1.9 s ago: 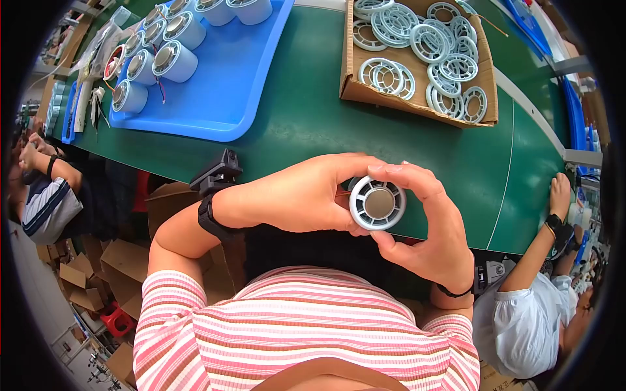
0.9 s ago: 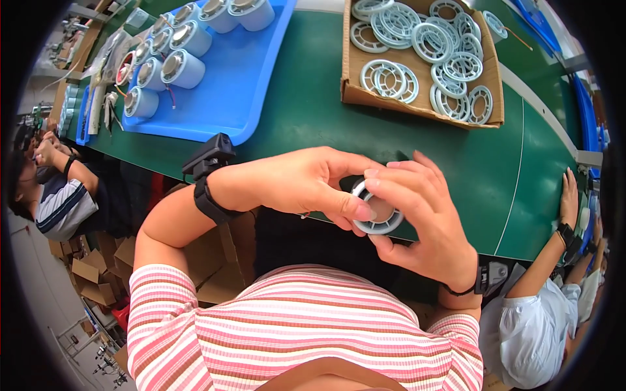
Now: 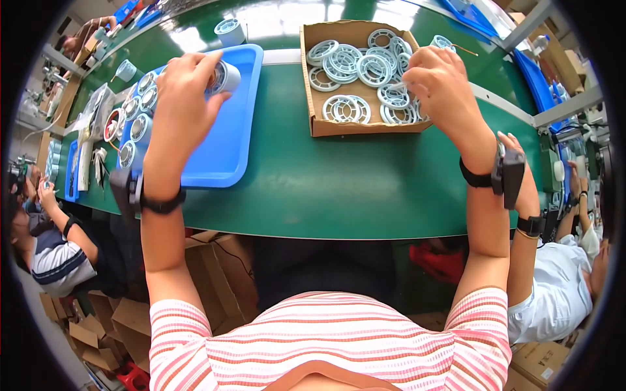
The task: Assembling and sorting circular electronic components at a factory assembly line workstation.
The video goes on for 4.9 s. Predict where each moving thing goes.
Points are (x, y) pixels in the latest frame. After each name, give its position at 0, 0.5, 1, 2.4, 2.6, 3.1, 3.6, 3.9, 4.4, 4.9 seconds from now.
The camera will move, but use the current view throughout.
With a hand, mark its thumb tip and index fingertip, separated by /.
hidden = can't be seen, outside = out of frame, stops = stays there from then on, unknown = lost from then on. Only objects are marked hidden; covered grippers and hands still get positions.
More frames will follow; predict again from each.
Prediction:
light blue cylindrical motor housing: (221, 77) (312, 189) (344, 195) (347, 204) (347, 202) (431, 168) (492, 134) (492, 134) hidden hidden
light blue cylindrical motor housing: (170, 123) (170, 123) (170, 123) (170, 123) (170, 123) (181, 128) (194, 133) (249, 145) (327, 199) (337, 197)
light blue spoked plastic ring: (388, 136) (376, 190) (376, 172) (349, 203) (347, 201) (442, 164) (499, 129) hidden hidden hidden
light blue spoked plastic ring: (341, 109) (341, 109) (341, 109) (341, 109) (341, 109) (341, 109) (341, 109) (343, 106) (383, 185) (386, 183)
left hand: (220, 95)/(223, 53) (307, 216)/(318, 159) (345, 225)/(351, 175) (346, 231)/(358, 187) (344, 209)/(353, 184) (222, 110)/(212, 86) (198, 152)/(189, 113) (254, 173)/(243, 125) (325, 227)/(330, 175) (338, 227)/(348, 179)
right hand: (420, 80)/(412, 72) (385, 195)/(372, 175) (373, 212)/(373, 173) (353, 233)/(353, 178) (351, 232)/(352, 177) (439, 181)/(449, 146) (367, 99)/(366, 92) (348, 99)/(348, 88) (398, 187)/(399, 164) (387, 205)/(387, 168)

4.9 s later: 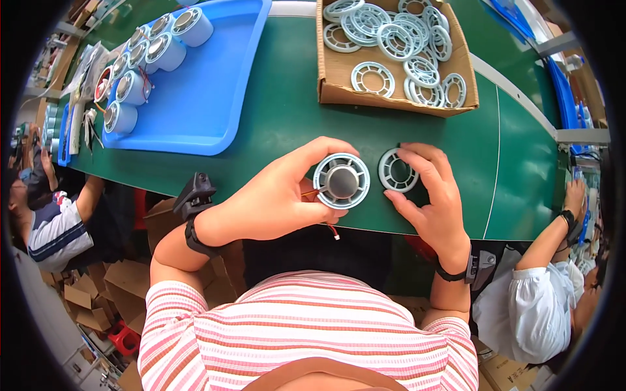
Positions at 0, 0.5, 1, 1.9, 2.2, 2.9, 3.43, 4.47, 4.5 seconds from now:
light blue cylindrical motor housing: (341, 181) (357, 183) (365, 186) (432, 174) (514, 146) (537, 151) hidden hidden hidden
light blue cylindrical motor housing: (193, 26) (193, 26) (193, 26) (193, 26) (192, 27) (218, 52) (311, 166) (351, 196) (351, 196)
light blue spoked plastic ring: (399, 170) (363, 185) (369, 187) (442, 174) (521, 146) hidden hidden hidden hidden
light blue spoked plastic ring: (373, 80) (373, 80) (373, 80) (373, 80) (373, 80) (389, 63) (380, 164) (357, 199) (357, 199)
left hand: (337, 212)/(356, 158) (355, 210)/(376, 157) (357, 211)/(378, 161) (262, 81)/(265, 65) (192, 39)/(199, 11) (220, 70)/(213, 32) (310, 194)/(319, 133) (346, 221)/(368, 171) (346, 221)/(367, 172)
right hand: (394, 192)/(403, 152) (354, 211)/(371, 151) (356, 213)/(387, 160) (431, 187)/(461, 153) (501, 131)/(515, 108) (417, 73)/(414, 56) (400, 171)/(409, 140) (362, 223)/(356, 163) (361, 222)/(355, 163)

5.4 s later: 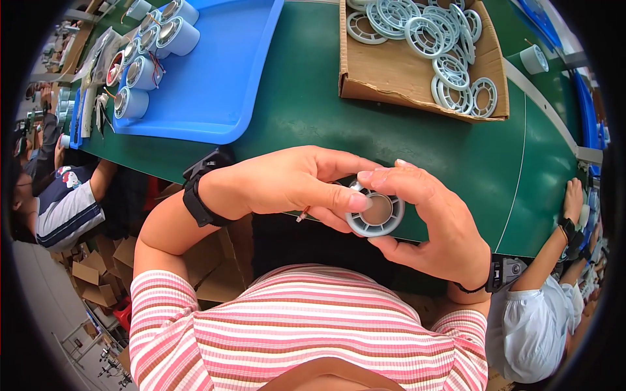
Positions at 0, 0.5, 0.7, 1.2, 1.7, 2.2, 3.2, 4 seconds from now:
light blue cylindrical motor housing: (374, 206) (472, 181) (528, 173) hidden hidden hidden hidden hidden
light blue cylindrical motor housing: (178, 36) (178, 36) (185, 28) (204, 80) (336, 168) (340, 174) (371, 197) (372, 196)
light blue spoked plastic ring: (376, 208) (485, 180) (537, 172) hidden hidden hidden hidden hidden
light blue spoked plastic ring: hidden hidden hidden (468, 29) (424, 159) (420, 164) (374, 198) (375, 198)
left hand: (371, 202)/(385, 177) (221, 44)/(225, 19) (177, 43)/(189, 11) (228, 103)/(192, 38) (337, 192)/(350, 134) (341, 205)/(359, 136) (366, 222)/(392, 167) (363, 209)/(385, 170)
right hand: (378, 236)/(371, 185) (475, 199)/(498, 159) (528, 177)/(547, 153) (482, 44)/(490, 44) (423, 181)/(412, 154) (405, 190)/(416, 153) (368, 222)/(386, 167) (367, 221)/(386, 169)

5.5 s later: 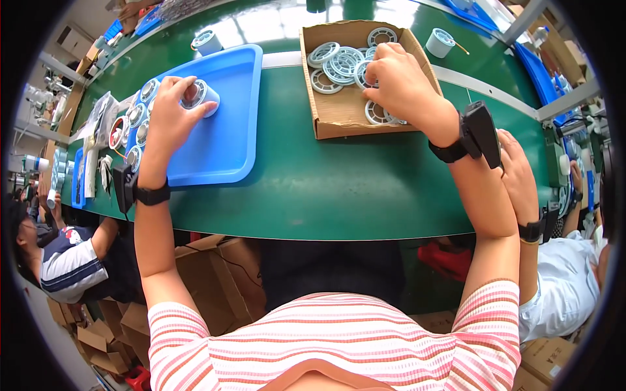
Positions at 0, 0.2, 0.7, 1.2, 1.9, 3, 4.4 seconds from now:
light blue cylindrical motor housing: (201, 98) (218, 113) (312, 201) (348, 205) (354, 206) (481, 136) (481, 137)
light blue cylindrical motor housing: (145, 134) (145, 134) (145, 134) (145, 134) (145, 134) (170, 137) (326, 202)
light blue spoked plastic ring: (370, 74) (392, 82) (375, 187) (354, 205) (357, 206) (487, 131) hidden
left hand: (208, 106)/(196, 79) (233, 130)/(210, 89) (310, 224)/(323, 174) (351, 231)/(360, 183) (350, 231)/(364, 183) (168, 144)/(156, 123) (334, 231)/(335, 178)
right hand: (373, 87)/(376, 79) (385, 98)/(400, 92) (381, 205)/(383, 179) (354, 231)/(355, 181) (353, 233)/(355, 183) (468, 118)/(467, 107) (382, 210)/(385, 169)

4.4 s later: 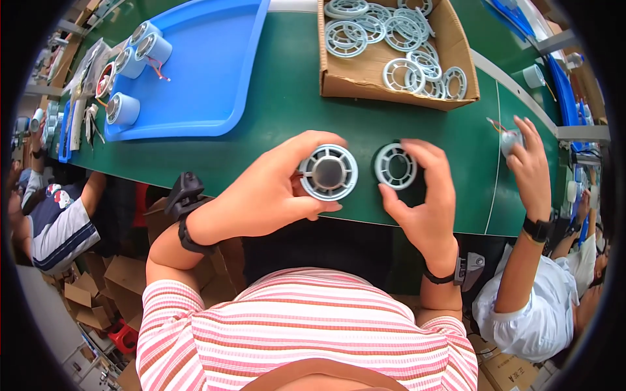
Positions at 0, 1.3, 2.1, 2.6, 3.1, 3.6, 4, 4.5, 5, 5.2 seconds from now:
light blue cylindrical motor housing: (328, 172) (355, 186) hidden hidden hidden hidden hidden hidden hidden hidden
light blue cylindrical motor housing: (154, 49) (154, 49) (185, 46) (286, 165) (307, 164) (328, 168) (348, 186) (349, 189) (427, 164) (497, 150)
light blue spoked plastic ring: (396, 166) (361, 188) hidden hidden hidden hidden hidden hidden hidden hidden
light blue spoked plastic ring: hidden hidden hidden (394, 76) (380, 162) (391, 165) (353, 189) (353, 192) (441, 162) (510, 149)
left hand: (332, 206)/(342, 146) (351, 194)/(366, 164) (195, 48)/(178, 26) (294, 181)/(305, 123) (313, 194)/(318, 129) (334, 198)/(340, 133) (345, 217)/(366, 163) (345, 205)/(367, 169) (247, 111)/(251, 85) (130, 112)/(125, 88)
right hand: (386, 190)/(401, 147) (361, 214)/(368, 166) (390, 37)/(389, 28) (425, 83)/(422, 76) (390, 180)/(398, 147) (379, 187)/(407, 138) (351, 216)/(355, 157) (356, 219)/(355, 165) (434, 186)/(447, 143) (500, 154)/(515, 129)

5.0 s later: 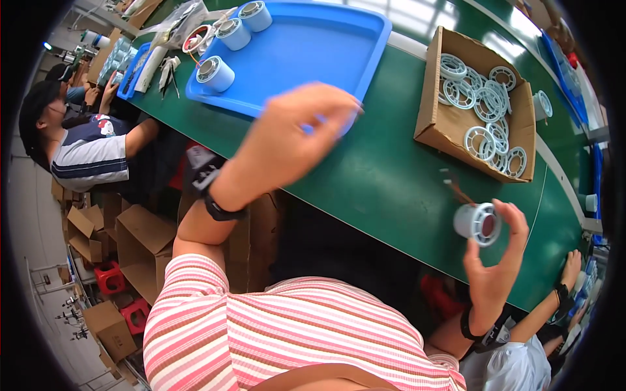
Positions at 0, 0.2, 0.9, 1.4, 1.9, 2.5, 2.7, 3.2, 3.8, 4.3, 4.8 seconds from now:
light blue cylindrical motor housing: (476, 223) (534, 226) hidden hidden hidden hidden hidden hidden hidden hidden hidden
light blue cylindrical motor housing: (215, 73) (216, 74) (387, 187) (401, 194) (423, 219) (426, 221) (426, 218) (464, 221) (525, 227) (574, 230) hidden
light blue cylindrical motor housing: (234, 33) (234, 33) (234, 33) (234, 33) (234, 33) (234, 33) (234, 33) (234, 33) (261, 66) (358, 157) (407, 199)
light blue spoked plastic ring: (486, 224) (543, 227) hidden hidden hidden hidden hidden hidden hidden hidden hidden
light blue spoked plastic ring: hidden hidden (497, 127) (451, 223) (430, 225) (424, 225) (423, 223) (470, 224) hidden hidden hidden
light blue spoked plastic ring: hidden hidden hidden hidden hidden hidden hidden hidden hidden (500, 162) (437, 220)
left hand: (344, 126)/(354, 103) (213, 80)/(215, 55) (375, 208)/(400, 157) (385, 219)/(408, 171) (399, 243)/(431, 202) (403, 246)/(439, 204) (408, 240)/(432, 203) (376, 128)/(384, 96) (253, 81)/(258, 43) (337, 176)/(343, 115) (386, 224)/(409, 166)
right hand: (473, 244)/(497, 208) (533, 229)/(551, 210) (503, 145)/(506, 134) (462, 239)/(473, 212) (420, 246)/(447, 205) (416, 246)/(444, 215) (411, 244)/(441, 214) (459, 242)/(492, 209) (467, 103)/(466, 96) (493, 191)/(503, 177) (436, 245)/(451, 213)

